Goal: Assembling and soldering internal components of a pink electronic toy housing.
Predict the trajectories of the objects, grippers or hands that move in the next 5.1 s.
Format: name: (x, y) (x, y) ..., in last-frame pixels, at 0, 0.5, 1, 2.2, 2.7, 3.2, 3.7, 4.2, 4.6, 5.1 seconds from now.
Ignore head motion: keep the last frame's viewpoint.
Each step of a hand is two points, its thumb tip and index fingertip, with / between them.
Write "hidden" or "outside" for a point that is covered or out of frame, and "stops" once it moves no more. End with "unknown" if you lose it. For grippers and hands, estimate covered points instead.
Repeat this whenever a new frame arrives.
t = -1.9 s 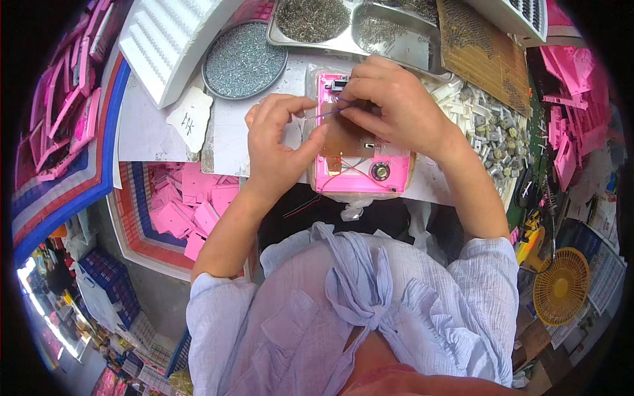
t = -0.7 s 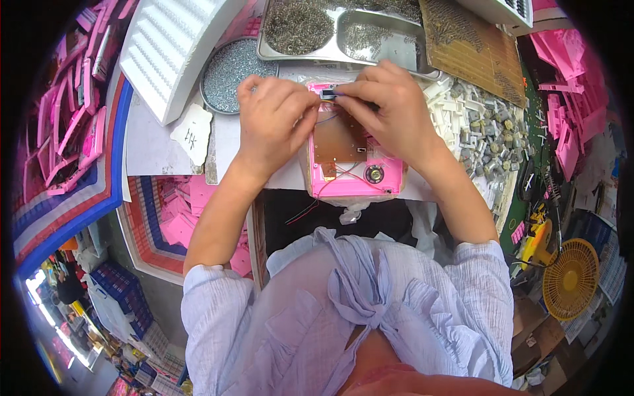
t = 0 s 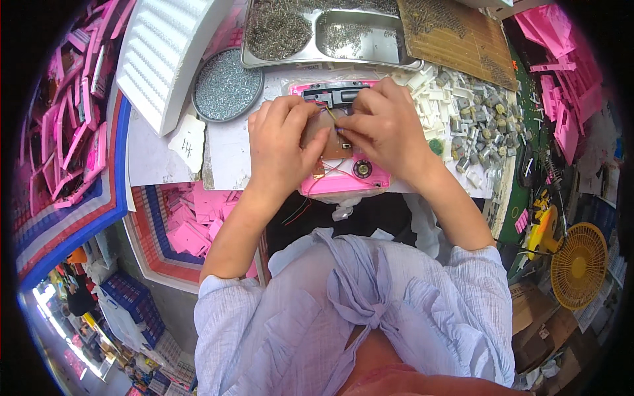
pink toy housing with wired circuit board: (339, 139) (342, 137) (344, 136) (344, 136) (343, 135) (343, 135) (343, 135) (345, 133) (345, 133) (351, 130)
black soldering iron: (556, 173) (556, 173) (556, 173) (507, 189) (449, 165) (446, 163) (452, 169) (464, 163) (466, 160) (462, 157)
left hand: (322, 131)/(317, 111) (340, 127)/(343, 110) (357, 121)/(358, 115) (358, 132)/(356, 126) (360, 134)/(361, 125) (361, 133)/(361, 125) (364, 132)/(363, 126) (362, 133)/(363, 127) (362, 134)/(361, 127) (355, 120)/(365, 105)
right hand: (348, 134)/(342, 122) (374, 122)/(376, 112) (457, 141)/(461, 139) (505, 200)/(504, 179) (420, 180)/(432, 161) (415, 177)/(428, 160) (423, 182)/(436, 166) (430, 183)/(447, 167) (429, 183)/(447, 166) (426, 179)/(442, 161)

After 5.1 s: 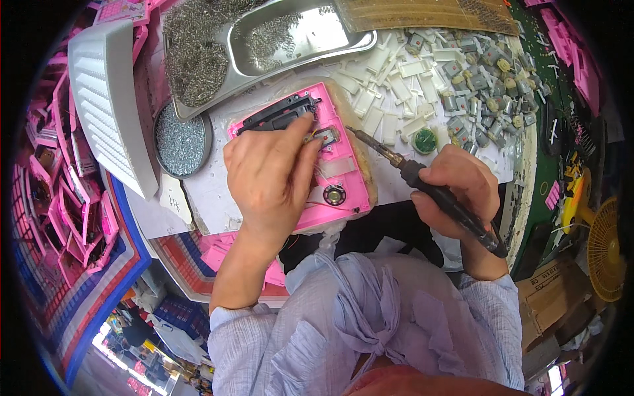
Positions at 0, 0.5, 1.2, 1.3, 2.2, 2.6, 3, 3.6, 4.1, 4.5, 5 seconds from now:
pink toy housing with wired circuit board: (303, 157) (302, 157) (302, 157) (302, 157) (302, 158) (301, 158) (302, 158) (301, 158) (302, 160) (294, 166) (288, 170)
black soldering iron: (435, 192) (428, 187) (419, 185) (419, 185) (420, 188) (425, 189) (428, 190) (427, 191) (439, 177) (412, 159) (292, 117)
left hand: (309, 141)/(309, 122) (314, 143)/(315, 136) (316, 143)/(317, 136) (316, 142)/(317, 136) (318, 142)/(319, 136) (319, 143)/(319, 136) (319, 143)/(319, 135) (318, 143)/(320, 134) (262, 171)/(243, 157) (271, 145)/(268, 138) (281, 142)/(281, 130)
right hand: (412, 193)/(426, 173) (403, 186)/(417, 166) (395, 185)/(405, 167) (395, 186)/(405, 167) (396, 185)/(407, 170) (401, 186)/(412, 170) (405, 187)/(417, 171) (403, 187)/(415, 171) (417, 177)/(430, 156) (383, 172)/(391, 129) (275, 134)/(241, 91)

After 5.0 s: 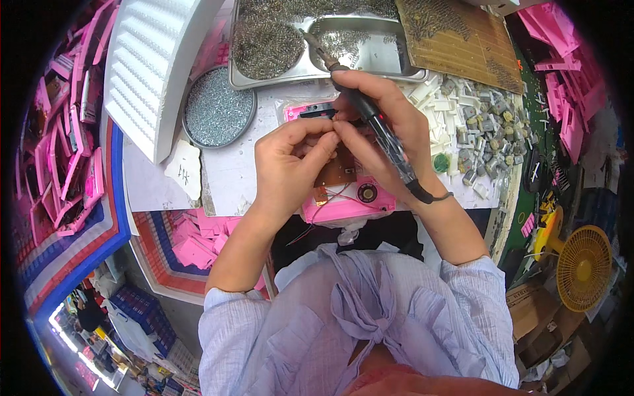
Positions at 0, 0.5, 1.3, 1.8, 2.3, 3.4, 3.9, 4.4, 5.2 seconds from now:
black soldering iron: (369, 114) (367, 129) (425, 187) (416, 185) (412, 187) (414, 180) (414, 178) (433, 191) (440, 169)
left hand: (333, 135)/(333, 125) (328, 137)/(325, 132) (331, 138)/(326, 134) (330, 138)/(324, 135) (329, 138)/(324, 134) (332, 136)/(325, 135) (332, 135)/(326, 133) (333, 135)/(324, 134) (362, 168)/(363, 160)
right hand: (342, 125)/(340, 77) (353, 138)/(347, 108) (405, 184)/(413, 166) (396, 182)/(397, 165) (393, 181)/(396, 168) (397, 175)/(394, 160) (398, 176)/(396, 160) (415, 190)/(422, 171) (410, 179)/(426, 143)

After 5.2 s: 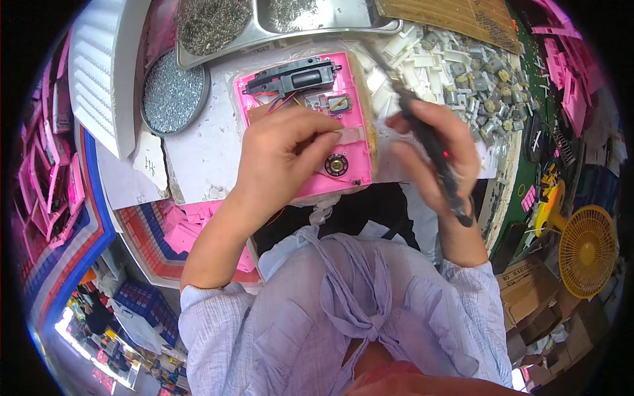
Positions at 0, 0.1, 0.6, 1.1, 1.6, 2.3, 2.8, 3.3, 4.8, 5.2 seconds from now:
black soldering iron: (424, 134) (391, 117) (461, 172) (428, 181) (425, 175) (451, 181) (425, 183) (435, 180) stops
left hand: (331, 138)/(330, 128) (330, 136)/(327, 128) (325, 156)/(330, 145) (319, 157)/(324, 146) (320, 159)/(325, 147) (318, 157)/(331, 147) (312, 164)/(325, 147) (310, 164)/(320, 146) (308, 175)/(324, 149) (309, 173)/(323, 151)
right hand: (389, 147)/(403, 102) (364, 136)/(372, 86) (433, 173)/(444, 144) (402, 180)/(399, 166) (402, 176)/(399, 160) (431, 184)/(432, 161) (401, 186)/(401, 167) (413, 182)/(412, 166) (403, 176)/(402, 158) (413, 177)/(408, 158)

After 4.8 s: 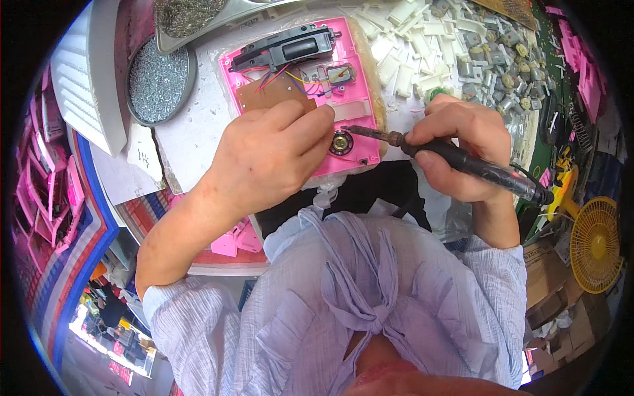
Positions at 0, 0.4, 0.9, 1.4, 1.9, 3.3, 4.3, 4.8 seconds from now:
black soldering iron: (448, 156) (450, 157) (458, 154) (455, 162) (475, 136) (368, 100) (475, 135) (444, 145)
left hand: (308, 156)/(325, 126) (310, 153)/(324, 127) (316, 133)/(325, 116) (322, 132)/(330, 120) (322, 130)/(330, 115) (322, 115)/(318, 104) (321, 135)/(320, 126) (316, 136)/(320, 124)
right hand: (415, 155)/(414, 135) (426, 156)/(421, 135) (427, 151)/(427, 133) (427, 159)/(427, 144) (453, 137)/(456, 107) (348, 109)/(339, 64) (455, 136)/(458, 108) (416, 150)/(420, 130)

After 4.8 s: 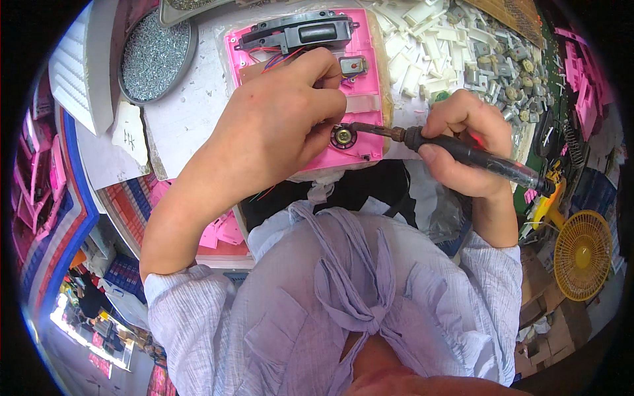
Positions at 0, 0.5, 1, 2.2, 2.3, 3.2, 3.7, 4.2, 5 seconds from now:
black soldering iron: (451, 148) (446, 145) (473, 150) (452, 158) (452, 158) (484, 158) hidden (601, 199) (601, 199)
left hand: (318, 127)/(324, 114) (324, 127)/(331, 115) (324, 122)/(330, 112) (326, 125)/(331, 115) (327, 124)/(331, 115) (329, 125)/(333, 120) (324, 123)/(328, 115) (289, 138)/(303, 113) (330, 65)/(326, 54)
right hand: (422, 150)/(428, 131) (415, 146)/(421, 129) (440, 148)/(455, 129) (417, 156)/(430, 139) (417, 155)/(430, 140) (449, 151)/(465, 141) (580, 233)/(578, 236) (561, 182)/(556, 164) (368, 73)/(380, 63)

